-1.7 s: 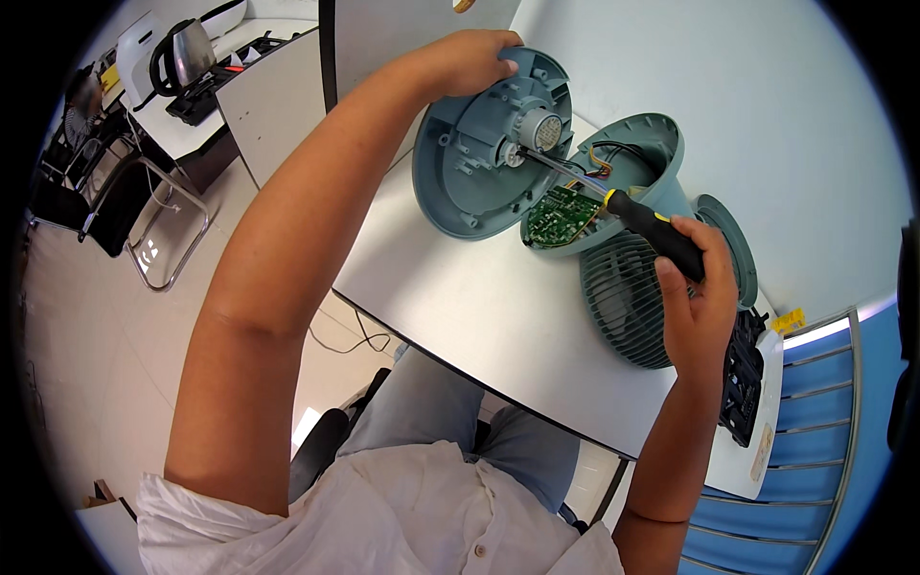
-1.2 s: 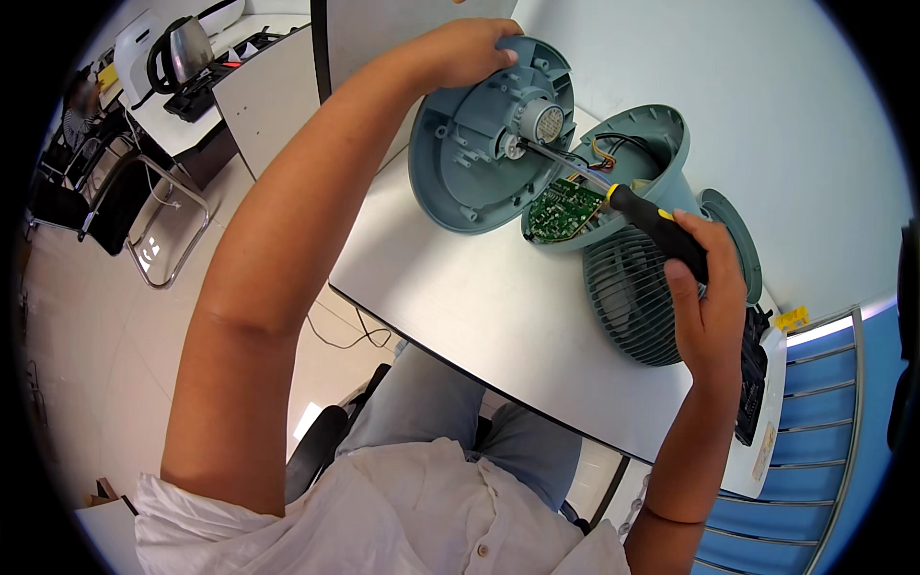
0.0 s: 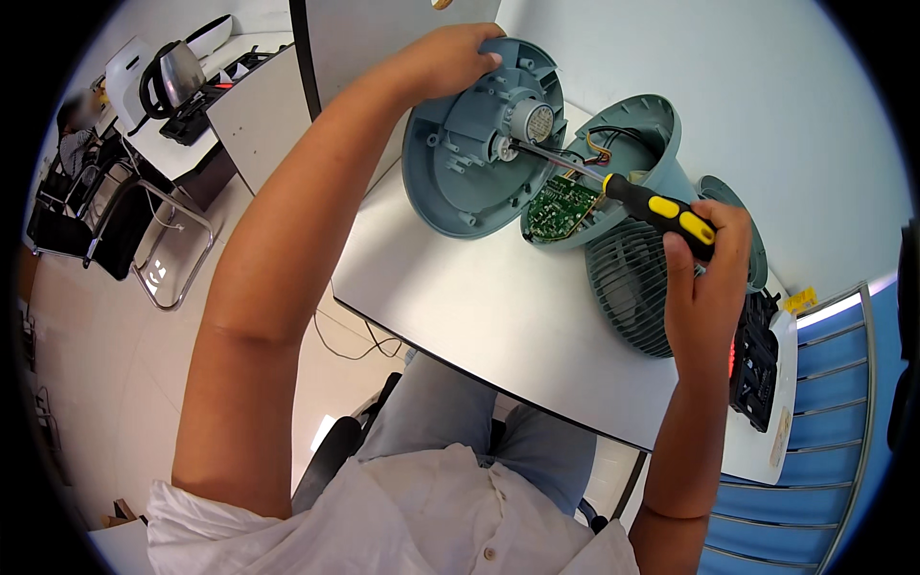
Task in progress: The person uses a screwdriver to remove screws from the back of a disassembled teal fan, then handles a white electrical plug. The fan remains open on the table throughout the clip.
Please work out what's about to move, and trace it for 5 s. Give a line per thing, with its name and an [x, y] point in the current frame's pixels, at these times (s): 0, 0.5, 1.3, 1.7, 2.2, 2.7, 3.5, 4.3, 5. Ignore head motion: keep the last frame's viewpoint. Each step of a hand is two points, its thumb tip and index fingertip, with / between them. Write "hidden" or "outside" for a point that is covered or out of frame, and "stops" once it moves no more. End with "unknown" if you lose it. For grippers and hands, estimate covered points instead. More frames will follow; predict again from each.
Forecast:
black and yellow screwdriver: [617, 187] [618, 189] [614, 190] [618, 189] [619, 194] [632, 188] [631, 200] [615, 207] [616, 199]
teal round fan base cover: [485, 140] [485, 140] [482, 140] [487, 140] [487, 140] [503, 164] [501, 142] [492, 140] [490, 140]
right hand: [673, 230]/[694, 204] [674, 224]/[694, 219] [671, 229]/[694, 210] [678, 215]/[693, 205] [668, 236]/[692, 215] [698, 248]/[710, 200] [675, 252]/[698, 217] [654, 266]/[677, 233] [661, 257]/[672, 223]

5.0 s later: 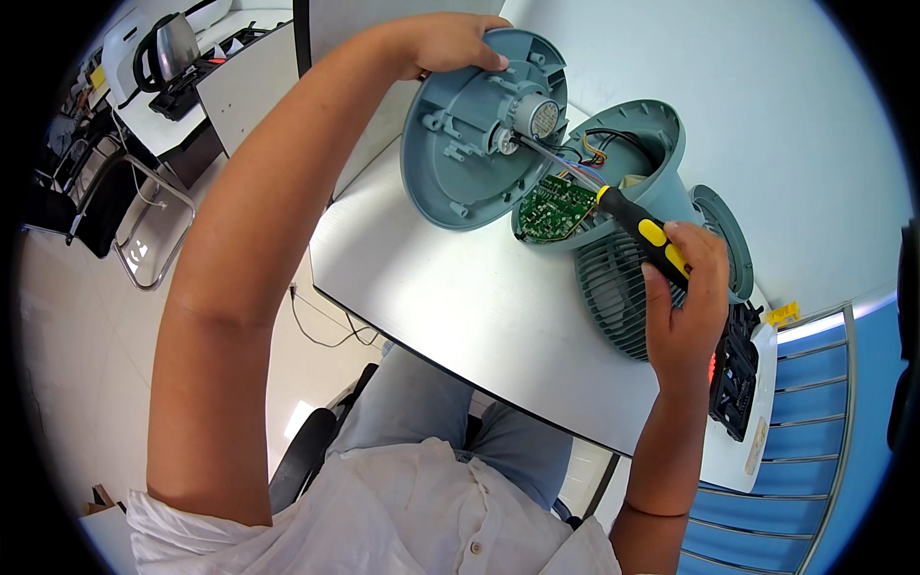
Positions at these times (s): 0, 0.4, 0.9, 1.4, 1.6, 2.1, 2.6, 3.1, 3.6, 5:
black and yellow screwdriver: [611, 200] [610, 203] [611, 199] [616, 195] [609, 200] [609, 203] [619, 237] [606, 221] [607, 209] [612, 205]
right hand: [653, 262]/[668, 229] [652, 266]/[664, 238] [651, 252]/[676, 230] [669, 248]/[692, 227] [661, 251]/[684, 234] [655, 247]/[678, 252] [657, 298]/[690, 268] [648, 273]/[673, 248] [651, 267]/[679, 236] [666, 260]/[684, 228]

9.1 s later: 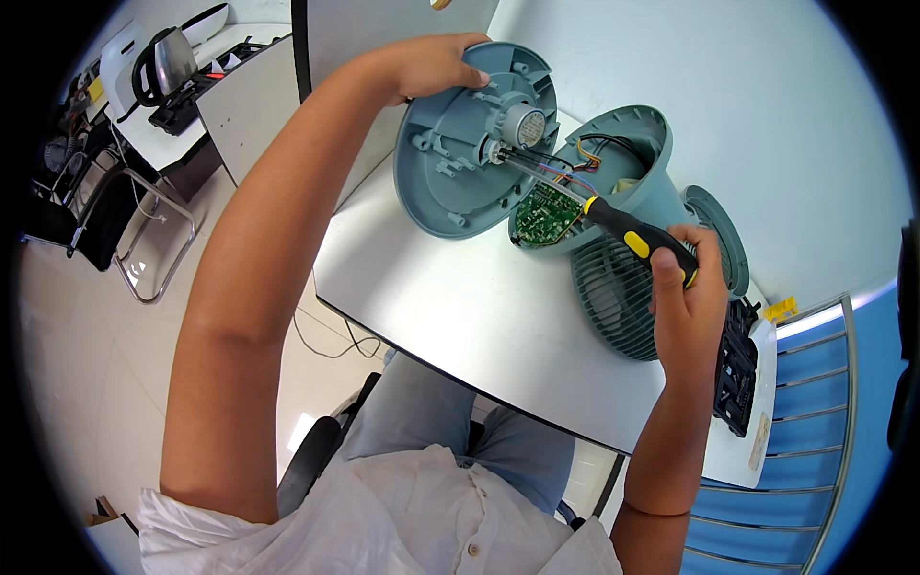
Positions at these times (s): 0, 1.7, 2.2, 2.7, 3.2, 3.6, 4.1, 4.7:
right hand: [649, 252]/[670, 242] [644, 244]/[660, 239] [651, 242]/[660, 210] [638, 248]/[664, 229] [634, 241]/[654, 216] [643, 235]/[658, 216] [635, 214]/[652, 209] [636, 240]/[637, 223]

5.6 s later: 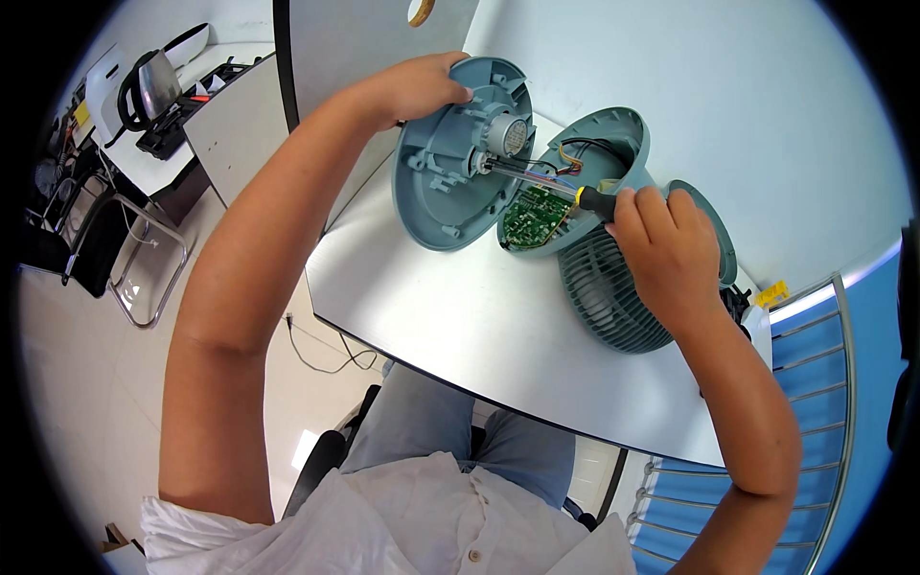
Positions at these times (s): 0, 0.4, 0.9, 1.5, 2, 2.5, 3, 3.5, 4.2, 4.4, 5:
black and yellow screwdriver: [588, 198] [581, 198] [578, 209] [583, 209] [590, 217] [584, 204] [589, 211] [587, 204] [593, 191] [594, 191] [588, 210]
left hand: [470, 97]/[476, 83] [464, 97]/[469, 85] [461, 99]/[467, 84] [458, 108]/[462, 91] [442, 131]/[449, 108] [421, 141]/[442, 117] [416, 157]/[437, 114] [406, 165]/[429, 132] [410, 178]/[433, 124] stops
right hand: [626, 229]/[632, 211] [611, 213]/[638, 204] [617, 238]/[615, 223] [617, 241]/[637, 215] [632, 240]/[637, 237] [620, 242]/[631, 215] [633, 234]/[634, 224] [617, 227]/[634, 212] [624, 215]/[646, 193] [627, 209]/[645, 187] [620, 238]/[636, 221]

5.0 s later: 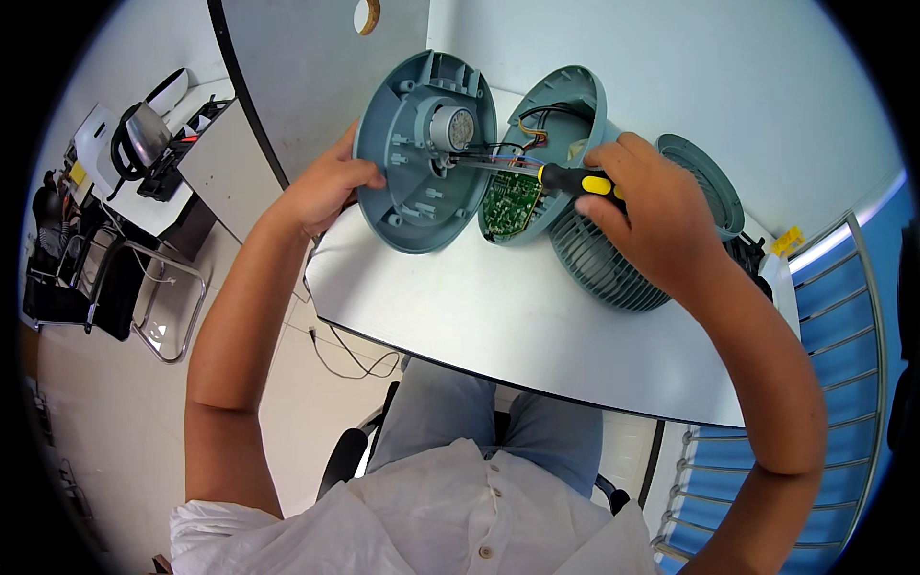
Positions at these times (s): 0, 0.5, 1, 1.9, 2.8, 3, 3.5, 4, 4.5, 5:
black and yellow screwdriver: [552, 177] [556, 170] [553, 171] [553, 181] [556, 170] [556, 171] [557, 209] [577, 212] [545, 195] [548, 200]
left hand: [383, 179]/[395, 127] [383, 181]/[392, 125] [381, 178]/[392, 130] [392, 186]/[399, 128] [380, 191]/[394, 132] [379, 191]/[393, 134] [412, 97]/[416, 65] [440, 78]/[449, 73] [447, 75]/[456, 60] [447, 73]/[456, 65]
right hand: [591, 200]/[603, 179] [588, 183]/[617, 180] [594, 188]/[599, 193] [598, 198]/[593, 178] [600, 190]/[611, 166] [599, 182]/[619, 176] [601, 238]/[611, 214] [618, 252]/[621, 218] [591, 230]/[593, 214] [588, 235]/[592, 207]

